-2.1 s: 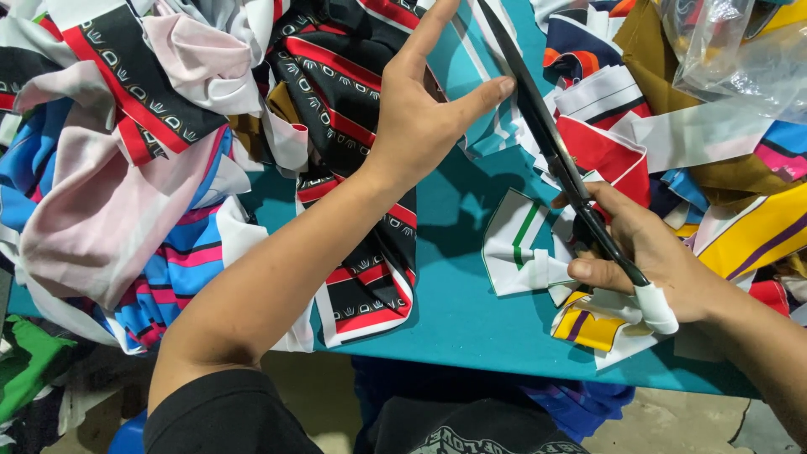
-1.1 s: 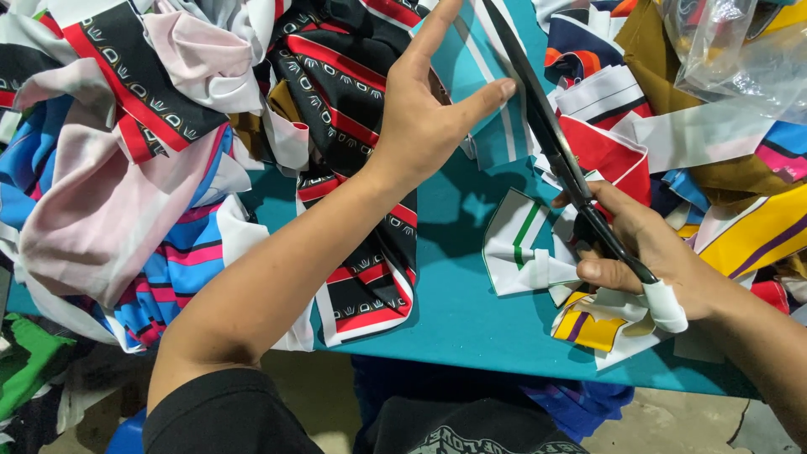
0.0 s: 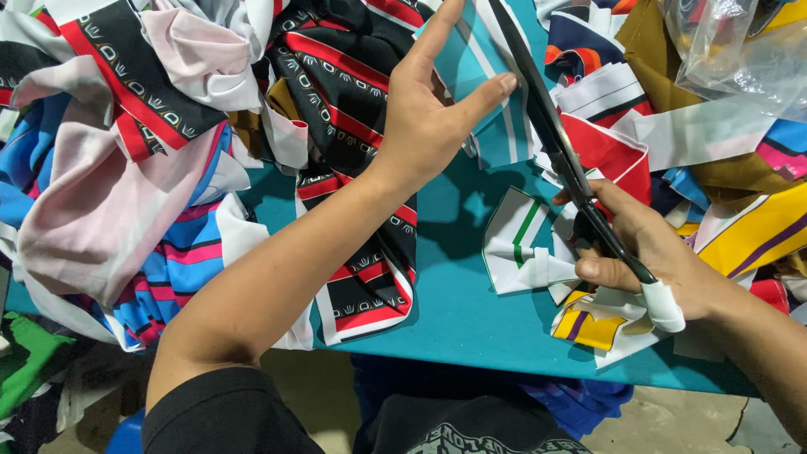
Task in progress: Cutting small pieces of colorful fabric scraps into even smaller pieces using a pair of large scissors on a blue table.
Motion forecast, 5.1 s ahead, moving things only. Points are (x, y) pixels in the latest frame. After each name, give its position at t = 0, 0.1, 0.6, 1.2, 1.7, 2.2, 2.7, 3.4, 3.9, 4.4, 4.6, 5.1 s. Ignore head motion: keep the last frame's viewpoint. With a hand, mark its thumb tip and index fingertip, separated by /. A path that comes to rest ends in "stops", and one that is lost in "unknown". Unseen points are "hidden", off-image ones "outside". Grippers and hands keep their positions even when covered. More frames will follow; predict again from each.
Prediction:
teal fabric scrap with white stripes: (489, 73) (491, 75) (496, 79) (494, 82) (491, 97) (490, 102) (489, 81) (481, 92) (487, 94) (486, 80) (490, 97) (487, 81)
left hand: (499, 83)/(460, 2) (501, 86)/(462, 2) (508, 91)/(471, 3) (504, 92)/(465, 3) (487, 74)/outside (497, 81)/outside (499, 86)/outside (456, 47)/outside (484, 69)/outside (503, 84)/outside (488, 71)/outside (495, 82)/outside
right hand: (576, 265)/(557, 189) (577, 266)/(557, 192) (558, 263)/(552, 202) (567, 269)/(556, 200) (560, 261)/(554, 193) (574, 267)/(559, 190) (560, 261)/(554, 194) (562, 262)/(555, 194) (579, 265)/(562, 183) (559, 263)/(552, 206) (559, 261)/(552, 206) (577, 269)/(561, 188)

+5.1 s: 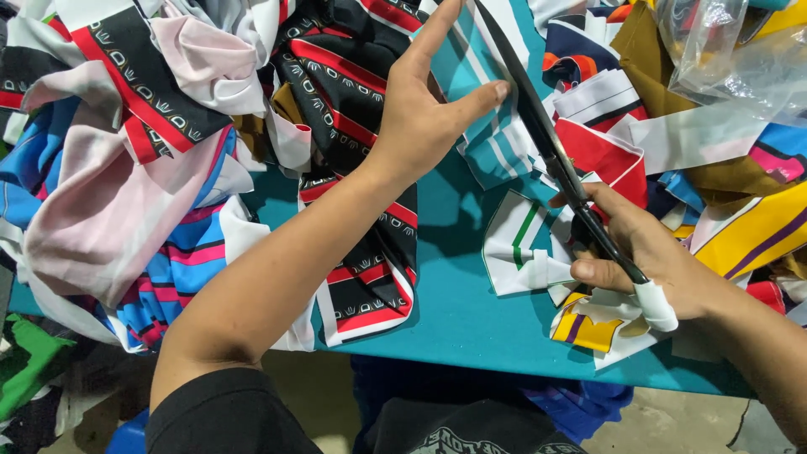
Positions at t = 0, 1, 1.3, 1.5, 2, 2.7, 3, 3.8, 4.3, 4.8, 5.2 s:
left hand: (493, 87)/(459, 4) (498, 89)/(464, 2) (485, 74)/(457, 4) (494, 87)/(459, 4) (498, 92)/(463, 5) (502, 94)/(463, 5) (505, 97)/(464, 6) (504, 97)/(467, 3) (500, 92)/(466, 5) (508, 102)/(466, 6) (478, 67)/(461, 4)
right hand: (574, 269)/(559, 191) (558, 262)/(550, 203) (567, 265)/(554, 203) (572, 267)/(555, 197) (555, 261)/(548, 204) (572, 267)/(555, 197) (573, 266)/(553, 201) (554, 261)/(549, 211) (573, 265)/(553, 202) (561, 263)/(553, 209) (556, 261)/(549, 211)

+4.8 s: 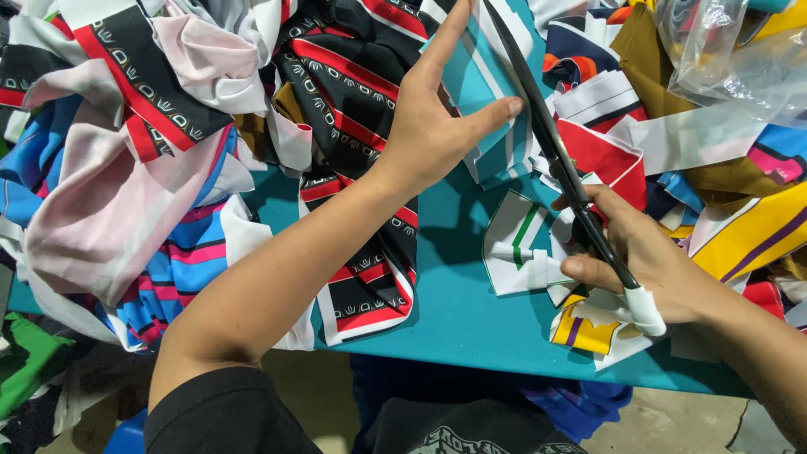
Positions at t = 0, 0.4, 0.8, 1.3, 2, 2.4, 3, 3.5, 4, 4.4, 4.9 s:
teal fabric scrap with white stripes: (489, 91) (489, 99) (487, 90) (488, 105) (467, 100) (469, 98) (458, 98) (461, 98) (464, 96) (466, 96) (479, 77)
left hand: (508, 103)/(467, 7) (478, 67)/(462, 5) (502, 88)/(465, 2) (493, 81)/(465, 1) (445, 38)/outside (447, 43)/outside (422, 24)/outside (423, 26)/outside (448, 38)/outside (455, 43)/outside (490, 80)/outside
right hand: (560, 263)/(552, 209) (555, 261)/(549, 211) (566, 269)/(552, 205) (554, 263)/(550, 209) (562, 264)/(556, 200) (563, 265)/(551, 201) (562, 266)/(554, 202) (563, 267)/(554, 201) (568, 268)/(552, 202) (580, 262)/(556, 192) (586, 265)/(555, 191)

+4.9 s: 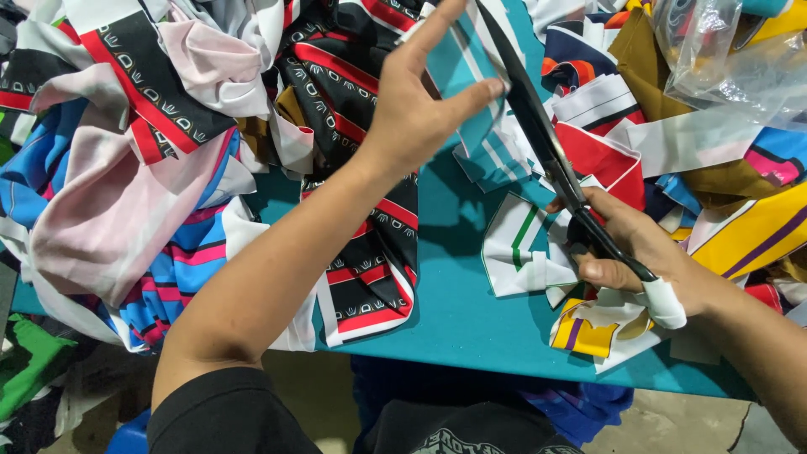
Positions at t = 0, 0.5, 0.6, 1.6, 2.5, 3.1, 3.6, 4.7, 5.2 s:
teal fabric scrap with white stripes: (479, 81) (478, 86) (477, 87) (472, 98) (482, 114) (460, 94) (455, 97) (461, 101) (457, 110)
left hand: (490, 84)/outside (503, 91)/(470, 1) (503, 92)/outside (450, 45)/(443, 9) (469, 68)/(455, 25) (435, 29)/outside (424, 21)/outside (417, 22)/(448, 10) (421, 42)/(451, 56)
right hand: (585, 267)/(555, 194) (568, 266)/(549, 200) (563, 266)/(553, 196) (565, 269)/(555, 199) (578, 262)/(557, 197) stops

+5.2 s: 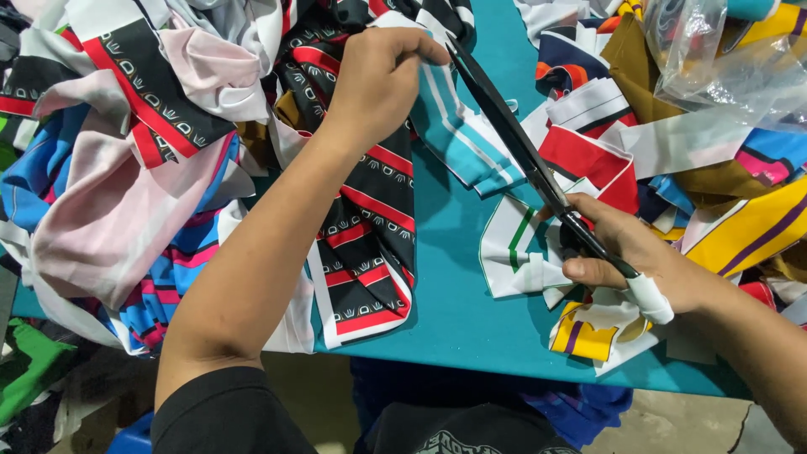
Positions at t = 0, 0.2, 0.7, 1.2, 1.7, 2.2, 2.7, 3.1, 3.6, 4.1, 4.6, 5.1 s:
teal fabric scrap with white stripes: (451, 113) (453, 116) (451, 104) (451, 99) (459, 102) (472, 101) (475, 104) (474, 94) (474, 93) (477, 103) (482, 111) (483, 113)
left hand: (415, 47)/(445, 61) (421, 56)/(447, 68) (422, 31)/(436, 8) (430, 33)/outside (452, 47)/(456, 10) (472, 65)/(462, 4) (482, 83)/(465, 7) (493, 97)/(467, 6) (497, 99)/(461, 1) (459, 62)/(465, 45) (476, 80)/(483, 47) (476, 81)/(488, 47)
right hand: (568, 266)/(544, 205) (570, 265)/(545, 205) (568, 264)/(543, 204) (583, 258)/(537, 220) (581, 259)/(537, 220) (578, 262)/(536, 217) (580, 263)/(538, 209) (573, 266)/(538, 212) (551, 270)/(536, 217) (556, 267)/(535, 212) (573, 277)/(539, 218) (568, 276)/(539, 220)

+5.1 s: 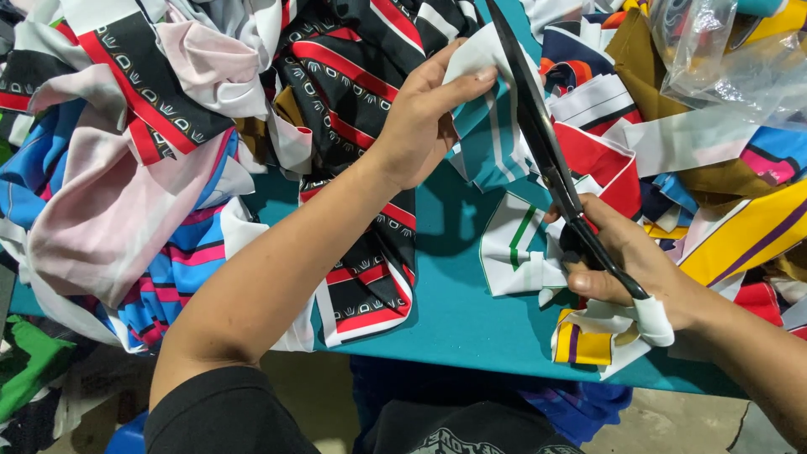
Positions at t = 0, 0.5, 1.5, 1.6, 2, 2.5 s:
large black scissors: (557, 178) (555, 180) (555, 180) (555, 180) (574, 161) (570, 159)
teal fabric scrap with white stripes: (487, 111) (489, 116) (496, 137) (495, 138) (506, 164) (503, 171)
left hand: (479, 79)/(492, 44) (483, 89)/(502, 61) (498, 114)/(515, 91) (499, 117)/(516, 94) (517, 178)/(521, 163) (521, 188)/(514, 178)
right hand: (571, 277)/(542, 220) (559, 279)/(540, 218) (561, 273)/(539, 219) (571, 273)/(540, 216) (570, 255)/(577, 155) (580, 255)/(604, 167)

